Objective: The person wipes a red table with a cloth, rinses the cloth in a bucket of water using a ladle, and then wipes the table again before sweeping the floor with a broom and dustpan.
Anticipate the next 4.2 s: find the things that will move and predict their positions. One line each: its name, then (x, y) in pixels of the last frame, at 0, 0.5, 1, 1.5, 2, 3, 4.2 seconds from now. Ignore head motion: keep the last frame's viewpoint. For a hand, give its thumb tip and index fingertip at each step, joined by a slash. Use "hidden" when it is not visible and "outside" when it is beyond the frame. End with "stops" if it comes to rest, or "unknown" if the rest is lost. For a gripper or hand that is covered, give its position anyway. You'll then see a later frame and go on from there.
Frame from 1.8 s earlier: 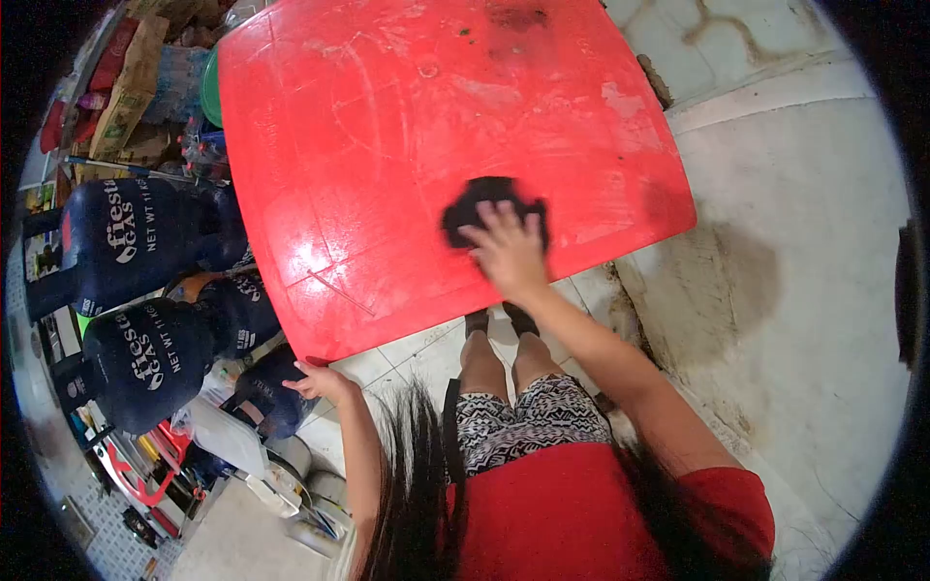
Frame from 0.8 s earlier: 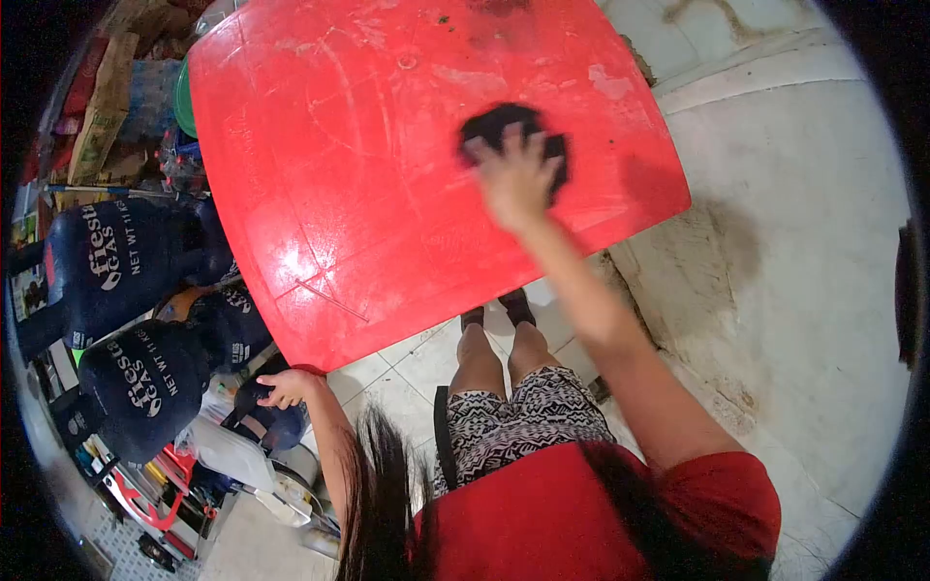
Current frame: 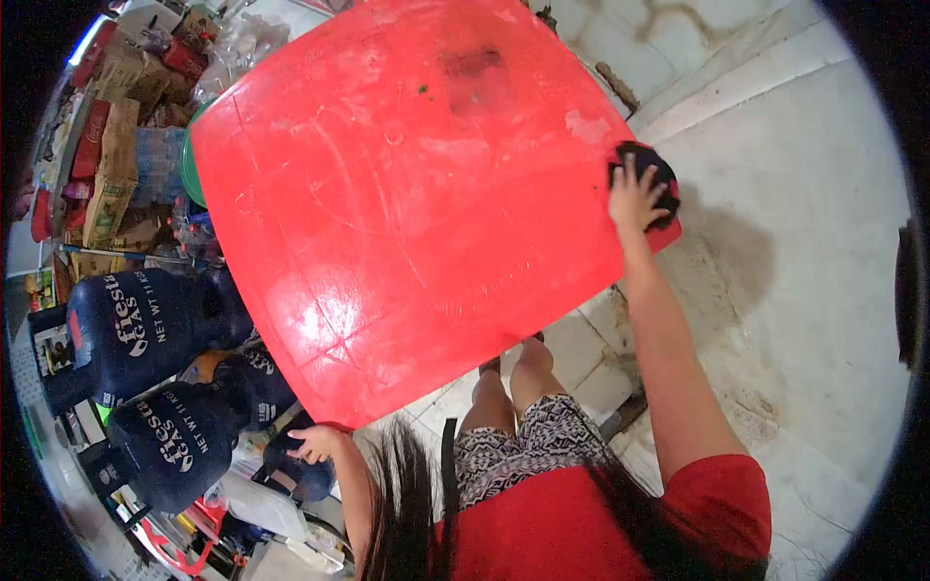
black round cloth: (645, 183) (339, 210) (569, 92) (290, 155) (394, 132) (289, 114) (280, 71)
right hand: (612, 171)/(627, 153) (330, 253)/(316, 230) (549, 109)/(557, 83) (281, 186)/(274, 169) (396, 169)/(382, 140) (274, 143)/(271, 122) (264, 92)/(261, 75)

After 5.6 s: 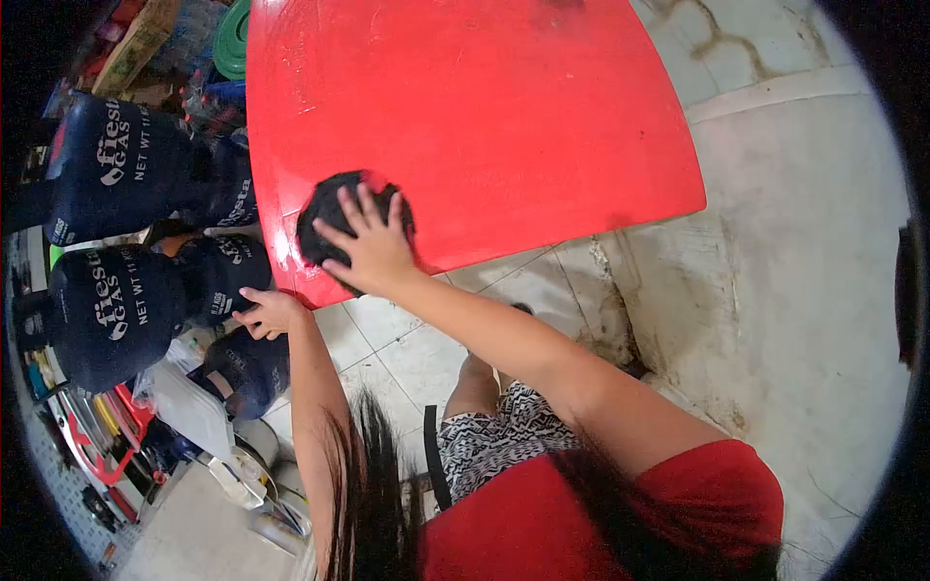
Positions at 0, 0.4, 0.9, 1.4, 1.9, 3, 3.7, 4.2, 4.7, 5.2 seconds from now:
black round cloth: (353, 225) (609, 189) (639, 83) (603, 9) outside (648, 195) (646, 120) (641, 41) (601, 92) (570, 98)
red plastic table: (458, 80) (458, 80) (458, 80) (458, 80) (458, 80) (465, 87) (477, 45) outside (516, 7) outside
left hand: (243, 288)/(235, 313) (245, 290)/(238, 316) (249, 280)/(239, 308) (258, 297)/(235, 305) (247, 296)/(227, 319) (247, 277)/(259, 274) (241, 137)/(271, 142) (303, 32)/(321, 40) (448, 39)/(441, 60) (478, 51)/(471, 57)
right hand: (339, 261)/(332, 217) (590, 207)/(601, 174) (609, 69)/(644, 65) unknown

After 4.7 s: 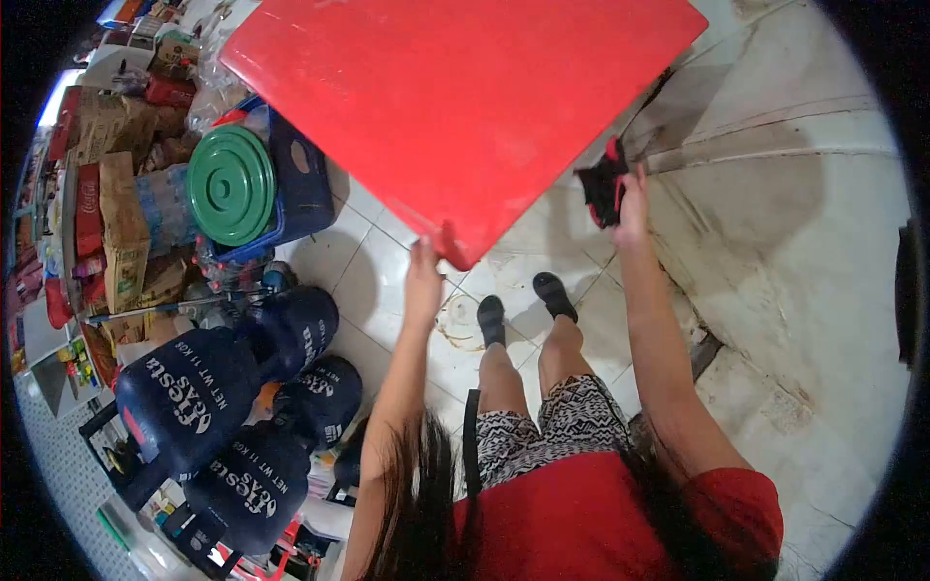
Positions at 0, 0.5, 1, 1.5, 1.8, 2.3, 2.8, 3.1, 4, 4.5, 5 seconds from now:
black round cloth: (604, 186) (575, 223) (582, 224) (444, 229) (468, 147) (587, 86) (538, 58) (542, 67) (588, 97) (538, 70) (548, 92)
red plastic table: (465, 65) (473, 45) (479, 28) (473, 33) (499, 15) outside outside outside outside outside outside
left hand: (424, 240)/(429, 241) (463, 254)/(456, 236) (259, 116)/(259, 122) (247, 64)/(256, 66) (278, 4)/(288, 12) outside outside outside outside outside outside
right hand: (622, 174)/(632, 161) (577, 186)/(577, 177) (587, 202)/(591, 200) (486, 227)/(485, 219) (516, 139)/(516, 141) (632, 81)/(623, 92) (585, 61)/(588, 83) (580, 57)/(580, 86) (625, 90)/(622, 112) (576, 69)/(577, 107) (598, 86)/(601, 106)

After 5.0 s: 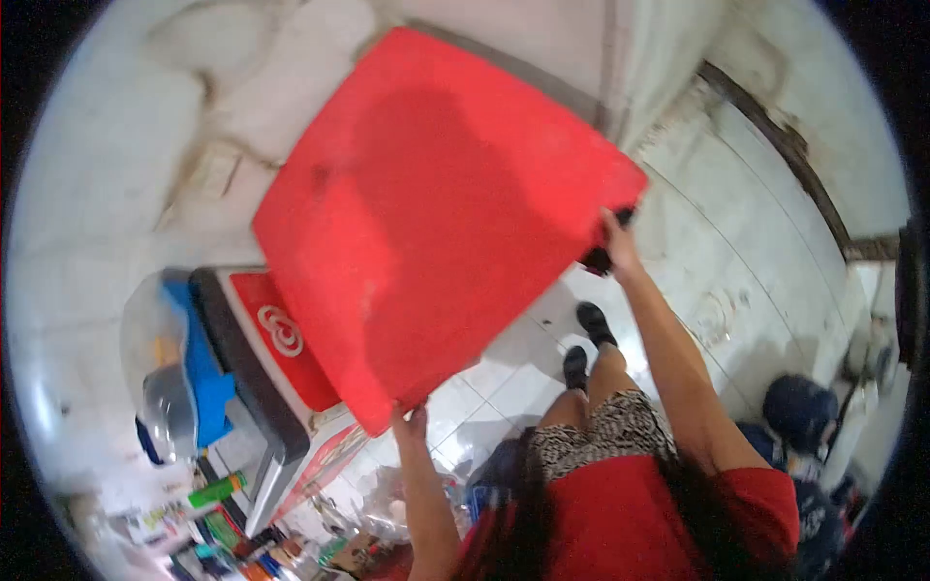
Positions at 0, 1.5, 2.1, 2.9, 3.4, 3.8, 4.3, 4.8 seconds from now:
black round cloth: (602, 250) (368, 363) (381, 351) (455, 291) (378, 222) (334, 349) (566, 147) (357, 370)
left hand: (392, 398)/(398, 389) (407, 465)/(401, 467) (353, 402)/(343, 401) (403, 463)/(398, 461) (358, 413)/(368, 401) (360, 423)/(365, 411) (376, 428)/(378, 424) (375, 453)/(373, 451)
right hand: (603, 207)/(604, 202) (365, 381)/(357, 368) (367, 315)/(368, 303) (438, 304)/(440, 265) (364, 237)/(359, 212) (341, 373)/(325, 360) (549, 159)/(552, 132) (359, 389)/(344, 375)

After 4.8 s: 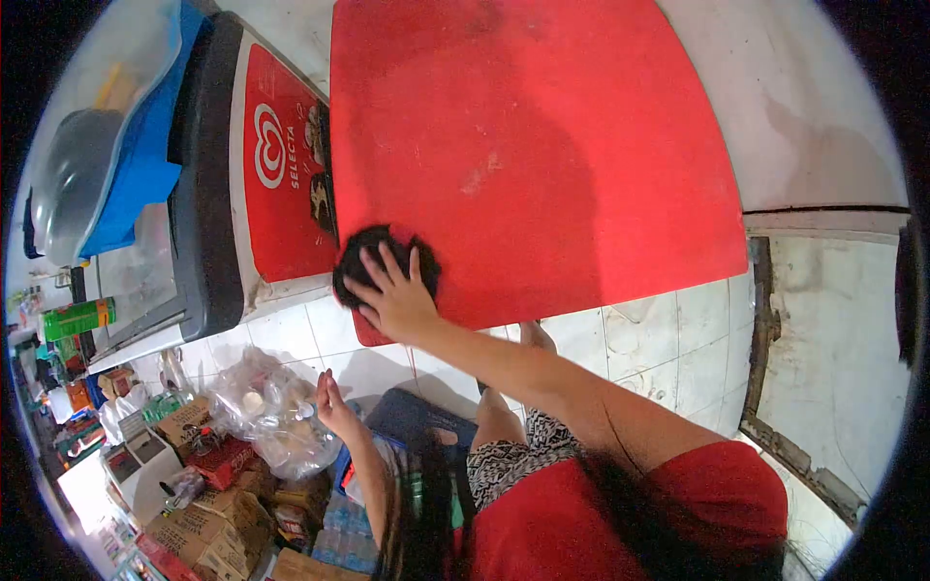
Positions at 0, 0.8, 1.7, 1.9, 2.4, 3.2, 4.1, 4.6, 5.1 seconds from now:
black round cloth: (385, 270) (641, 41) outside (652, 21) outside (693, 172) (411, 297) (677, 255) (646, 416)
left hand: (329, 380)/(321, 371) (325, 311)/(317, 311) (328, 310)/(315, 314) (323, 306)/(316, 310) (366, 226)/(353, 231) (370, 218)/(351, 209) (357, 330)/(337, 319) (374, 353)/(358, 335) (388, 348)/(366, 329)
right hand: (372, 296)/(362, 265) (619, 23)/(639, 23) outside (640, 19)/(640, 10) outside (672, 162)/(690, 154) (417, 330)/(396, 308) (663, 266)/(674, 246) (663, 422)/(658, 406)

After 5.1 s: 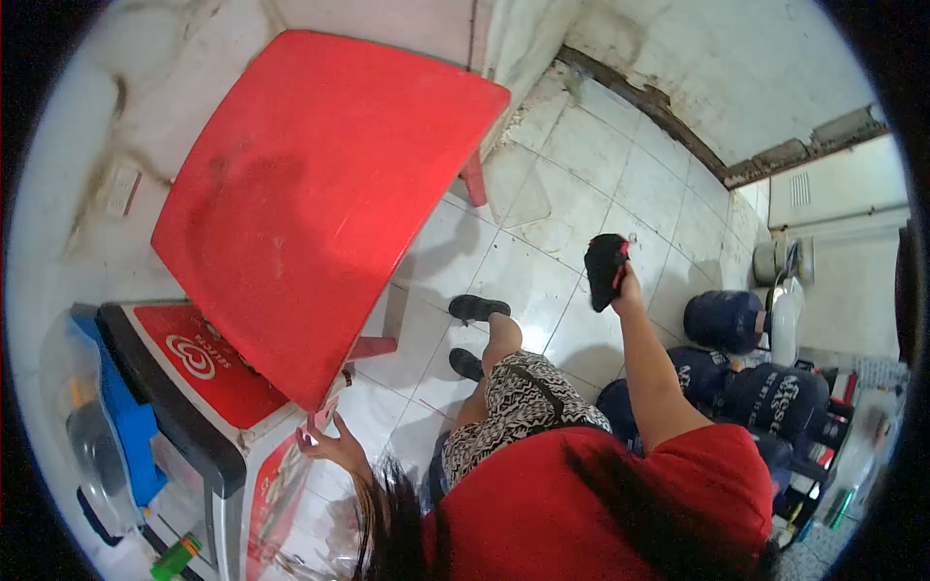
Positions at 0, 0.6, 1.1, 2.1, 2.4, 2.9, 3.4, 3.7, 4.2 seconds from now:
black round cloth: (606, 269) (554, 207) (498, 150) (330, 201) (333, 147) (484, 81) (336, 310) (378, 235) (489, 96)
left hand: (334, 415)/(309, 414) (286, 361)/(267, 357) (300, 417)/(309, 422) (315, 391)/(327, 403) (297, 395)/(302, 405) (303, 394)/(311, 405) (293, 394)/(304, 402) (314, 402)/(312, 405) (318, 421)/(312, 424)

